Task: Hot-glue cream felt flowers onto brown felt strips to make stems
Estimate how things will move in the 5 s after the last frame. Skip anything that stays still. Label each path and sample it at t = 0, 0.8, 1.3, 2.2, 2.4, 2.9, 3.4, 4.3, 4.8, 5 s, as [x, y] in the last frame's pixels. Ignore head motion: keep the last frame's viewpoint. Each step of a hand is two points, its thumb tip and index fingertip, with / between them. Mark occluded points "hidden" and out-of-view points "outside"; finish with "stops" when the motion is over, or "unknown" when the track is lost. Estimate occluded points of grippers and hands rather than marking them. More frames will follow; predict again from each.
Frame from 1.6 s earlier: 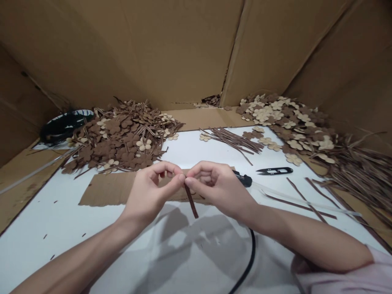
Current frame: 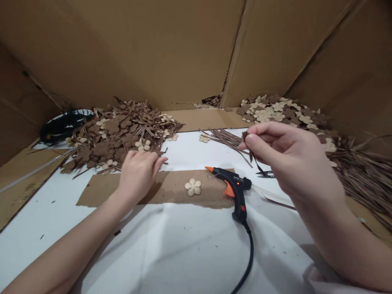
brown felt strip: [247, 139] [207, 172] [196, 184] [196, 188] [197, 188] [198, 188] [199, 191] [197, 185] [192, 184] [189, 180]
cream felt flower: [194, 187] [193, 185] [189, 179] [192, 183] [193, 183] [191, 181] [191, 182] [189, 181] [183, 179] [178, 174]
left hand: [164, 159]/[159, 167] [189, 188]/[192, 179] [192, 183]/[189, 183] [194, 192]/[194, 190] [196, 193]/[196, 191] [195, 187]/[191, 190] [193, 186]/[191, 194] [192, 184]/[188, 192] [186, 180]/[183, 192] [183, 174]/[179, 188]
right hand: [243, 135]/[243, 140] [209, 173]/[209, 177] [201, 182]/[200, 188] [200, 184]/[198, 190] [200, 185]/[198, 190] [198, 185]/[199, 189] [200, 181]/[202, 188] [195, 192]/[195, 183] [197, 189]/[197, 179] [201, 191]/[199, 179]

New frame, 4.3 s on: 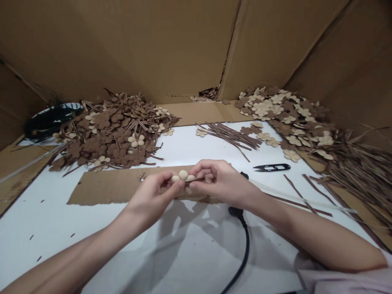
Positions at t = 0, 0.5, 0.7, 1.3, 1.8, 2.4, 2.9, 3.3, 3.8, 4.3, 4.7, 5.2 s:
brown felt strip: [192, 181] [187, 180] [184, 176] [186, 177] [187, 166] [209, 187] [234, 204] [241, 211] [185, 148] [193, 163] [196, 169] [197, 169]
cream felt flower: [183, 178] [176, 176] [170, 171] [173, 169] [176, 167] [197, 185] [222, 197] [228, 200] [173, 150] [189, 157] [193, 159] [193, 160]
black and orange glue gun: [236, 208] [236, 208] [236, 208] [236, 208] [236, 208] [235, 181] [230, 182] [233, 169] [263, 166] [256, 177] [255, 181] [256, 183]
left hand: [187, 181]/[184, 189] [180, 177]/[178, 189] [177, 171]/[173, 185] [179, 171]/[174, 184] [181, 169]/[175, 178] [202, 185]/[194, 194] [232, 199]/[227, 203] [237, 212]/[235, 207] [182, 156]/[176, 172] [194, 164]/[193, 164] [195, 167]/[190, 176] [197, 170]/[185, 181]
right hand: [190, 189]/[190, 180] [192, 185]/[192, 176] [196, 187]/[194, 175] [197, 172]/[200, 174] [234, 190]/[246, 202] [232, 198]/[241, 200] [230, 193]/[240, 201] [232, 189]/[236, 182] [255, 179]/[242, 184] [251, 192]/[240, 192] [249, 197]/[240, 199] [247, 198]/[242, 199]

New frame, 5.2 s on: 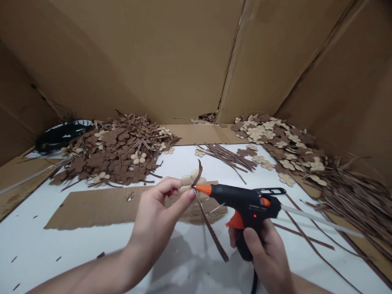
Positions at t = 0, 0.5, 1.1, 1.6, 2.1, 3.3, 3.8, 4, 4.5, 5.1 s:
brown felt strip: [195, 190] [196, 189] [199, 192] [214, 204] [218, 209] [199, 188] [165, 170] [171, 176] [148, 169] [131, 145]
cream felt flower: [192, 181] [192, 180] [194, 184] [203, 196] [207, 204] [192, 182] [162, 165] [162, 168] [140, 157] [126, 138]
black and orange glue gun: [249, 207] [253, 215] [291, 209] [284, 198] [276, 190] [269, 186] [264, 189] [262, 190] [261, 193] [264, 193]
left hand: [195, 191]/[183, 201] [194, 188]/[185, 195] [196, 189]/[187, 200] [206, 201]/[199, 210] [210, 208]/[195, 218] [195, 178]/[187, 192] [163, 163]/[160, 166] [164, 165]/[160, 168] [141, 158]/[137, 161] [124, 137]/[121, 141]
right hand: [244, 223]/[239, 224] [244, 231]/[239, 229] [260, 251]/[260, 223] [242, 220]/[259, 214] [242, 206]/[252, 203] [244, 197]/[242, 200] [241, 200]/[241, 209] [240, 201]/[243, 216] [238, 203]/[245, 218] [240, 204]/[246, 222]

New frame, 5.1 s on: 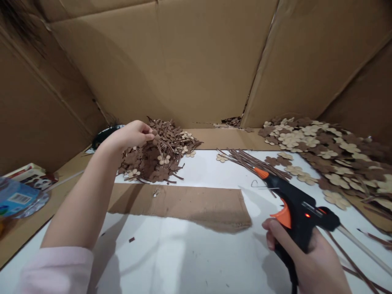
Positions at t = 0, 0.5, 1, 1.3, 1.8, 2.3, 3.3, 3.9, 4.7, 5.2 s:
brown felt strip: [159, 146] [149, 138] hidden hidden hidden hidden hidden hidden hidden hidden
cream felt flower: [155, 140] [148, 128] hidden hidden hidden hidden hidden hidden hidden hidden
black and orange glue gun: [298, 209] [294, 208] [286, 204] [268, 200] [272, 199] [274, 200] [257, 210] [249, 209] [255, 210] [254, 214]
cream felt flower: [222, 157] [222, 157] [222, 157] [222, 157] [219, 154] [216, 154] [212, 199] [212, 198] [214, 202] [215, 201]
left hand: [153, 139]/[151, 143] [150, 131]/[149, 127] [146, 117]/[147, 116] [206, 148]/[199, 152] [217, 156]/[214, 152] [214, 156]/[211, 152] [206, 198]/[211, 194] [209, 205]/[213, 194] [215, 204]/[216, 195] [214, 203]/[218, 196]
right hand: [266, 217]/[273, 238] [264, 216]/[271, 234] [273, 211]/[267, 223] [261, 206]/[259, 214] [266, 207]/[266, 219] [265, 206]/[267, 218] [255, 221]/[247, 211] [249, 221]/[242, 213] [250, 219]/[247, 229] [249, 223]/[249, 236]

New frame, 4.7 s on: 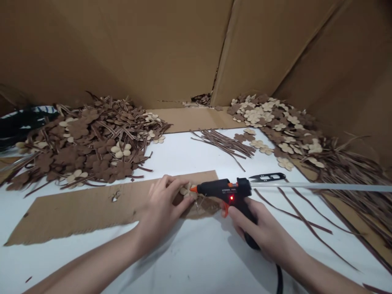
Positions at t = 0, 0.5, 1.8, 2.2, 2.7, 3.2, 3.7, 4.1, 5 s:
black and orange glue gun: [230, 193] [229, 196] [229, 197] [228, 197] [221, 188] [250, 168] [235, 186] [232, 192] [230, 193]
left hand: [191, 194]/[190, 184] [188, 194]/[192, 184] [186, 193]/[192, 184] [185, 193]/[192, 184] [184, 194]/[190, 185] [185, 194]/[191, 185] [183, 197]/[186, 191] [183, 197]/[185, 194] [178, 193]/[183, 194]
right hand: [226, 204]/[224, 212] [225, 208]/[226, 218] [225, 210]/[222, 214] [225, 210]/[222, 215] [222, 204]/[211, 197] [242, 180]/[253, 193] [228, 194]/[241, 208] [229, 199]/[254, 218] [201, 166]/[193, 165]

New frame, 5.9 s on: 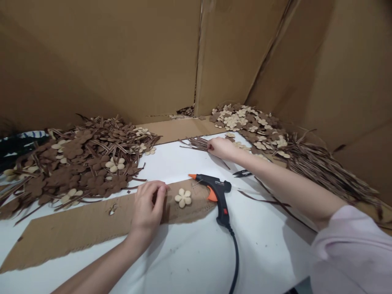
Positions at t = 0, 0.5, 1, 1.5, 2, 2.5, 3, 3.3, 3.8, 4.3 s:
brown felt strip: hidden [215, 145] [176, 201] [178, 210] [182, 213] [185, 211] [188, 205] [189, 204] [188, 200] [185, 234]
left hand: [164, 187]/[167, 191] [159, 188]/[163, 187] [167, 208]/[167, 196] [174, 206]/[177, 218] [179, 209]/[180, 220] [183, 214]/[185, 212] [192, 220]/[206, 223] [196, 226]/[204, 235] [194, 226]/[203, 222] [177, 220]/[174, 219]

